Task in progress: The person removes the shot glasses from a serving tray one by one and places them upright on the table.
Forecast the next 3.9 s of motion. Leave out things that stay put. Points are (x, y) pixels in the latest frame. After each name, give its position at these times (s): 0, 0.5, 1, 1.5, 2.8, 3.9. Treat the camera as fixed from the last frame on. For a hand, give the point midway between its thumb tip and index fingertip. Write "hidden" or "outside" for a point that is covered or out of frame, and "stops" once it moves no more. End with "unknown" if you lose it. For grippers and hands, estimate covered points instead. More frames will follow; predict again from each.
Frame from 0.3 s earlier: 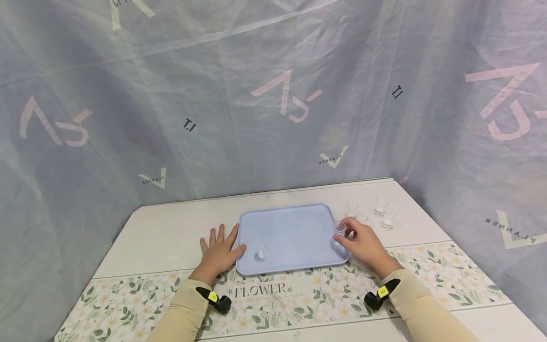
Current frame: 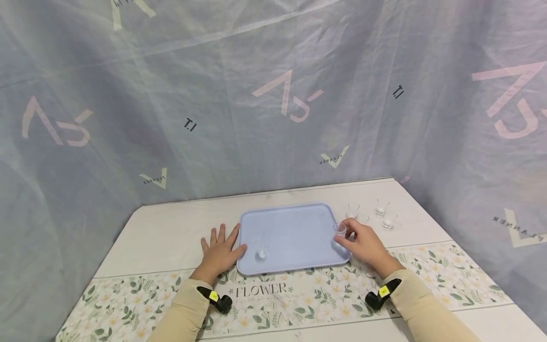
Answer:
clear shot glass: (340, 232) (343, 233) (358, 234) (376, 234) (394, 233) hidden
right hand: (338, 236) (341, 236) (356, 237) (373, 237) (392, 235) (365, 197)

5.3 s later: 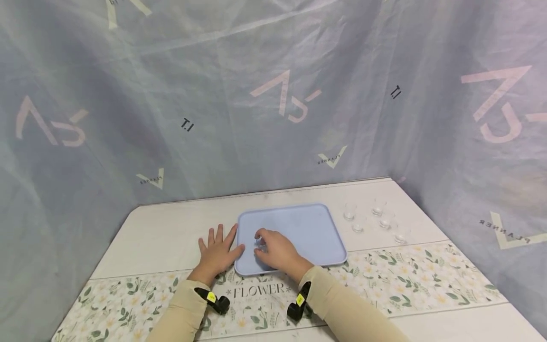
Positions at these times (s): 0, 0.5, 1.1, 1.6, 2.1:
clear shot glass: hidden (262, 245) (274, 240) (321, 224) (361, 230)

